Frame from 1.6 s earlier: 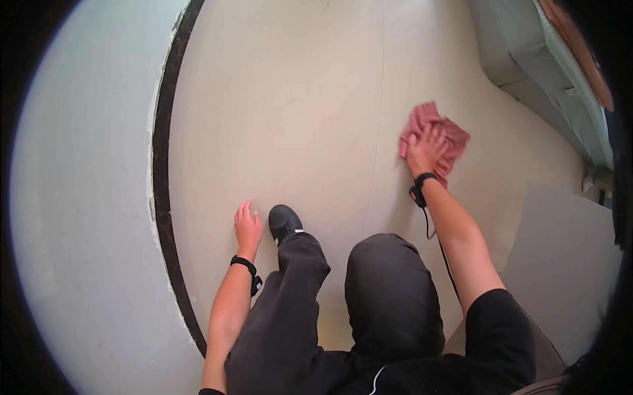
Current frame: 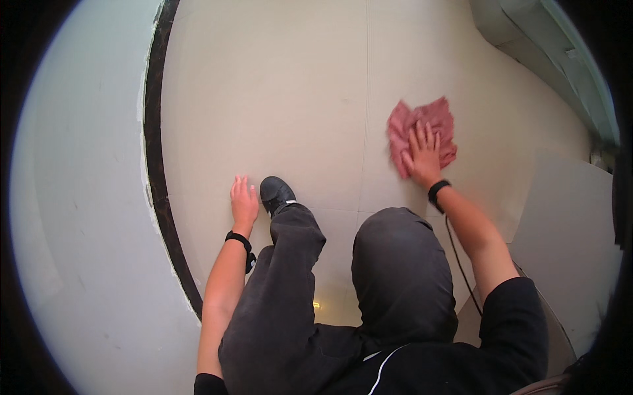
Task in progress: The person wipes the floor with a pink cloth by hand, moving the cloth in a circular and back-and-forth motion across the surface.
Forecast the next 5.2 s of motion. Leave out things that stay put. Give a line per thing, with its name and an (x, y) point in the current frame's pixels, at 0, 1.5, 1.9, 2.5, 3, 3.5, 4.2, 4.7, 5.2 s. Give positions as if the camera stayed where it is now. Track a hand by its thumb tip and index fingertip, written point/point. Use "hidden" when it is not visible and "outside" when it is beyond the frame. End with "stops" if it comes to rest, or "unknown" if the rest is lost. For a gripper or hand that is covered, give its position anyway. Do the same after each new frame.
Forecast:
pink cloth: (422, 135) (485, 210) (444, 191) (460, 234) (479, 198) (428, 219) (440, 223) (457, 161) (450, 142)
left hand: (268, 200)/(259, 188) (308, 212)/(309, 189) stops
right hand: (417, 162)/(424, 139) (473, 199)/(489, 194) (427, 198)/(436, 181) (451, 238)/(464, 224) (465, 192)/(482, 185) (412, 237)/(416, 217) (428, 230)/(441, 212) (441, 153)/(461, 143) (427, 134)/(449, 119)

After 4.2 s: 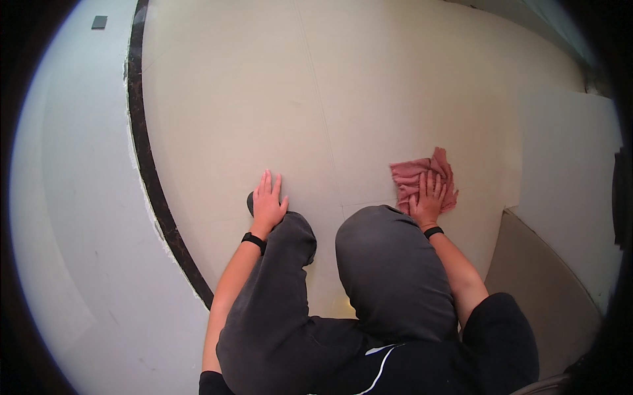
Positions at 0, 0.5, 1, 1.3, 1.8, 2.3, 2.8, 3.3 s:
pink cloth: (424, 183) (428, 115) (412, 95) (351, 98) (256, 198) (442, 94) (533, 233) (510, 273)
left hand: (286, 198)/(279, 173) (287, 198)/(280, 176) (329, 242)/(329, 219) (353, 263)/(359, 240) (347, 264)/(352, 244) (353, 267)/(364, 241) (349, 270)/(361, 242) (339, 268)/(350, 241)
right hand: (414, 193)/(423, 171) (409, 110)/(428, 95) (385, 92)/(404, 71) (325, 110)/(328, 79) (261, 225)/(238, 214) (438, 104)/(440, 76) (525, 231)/(538, 223) (506, 267)/(519, 266)

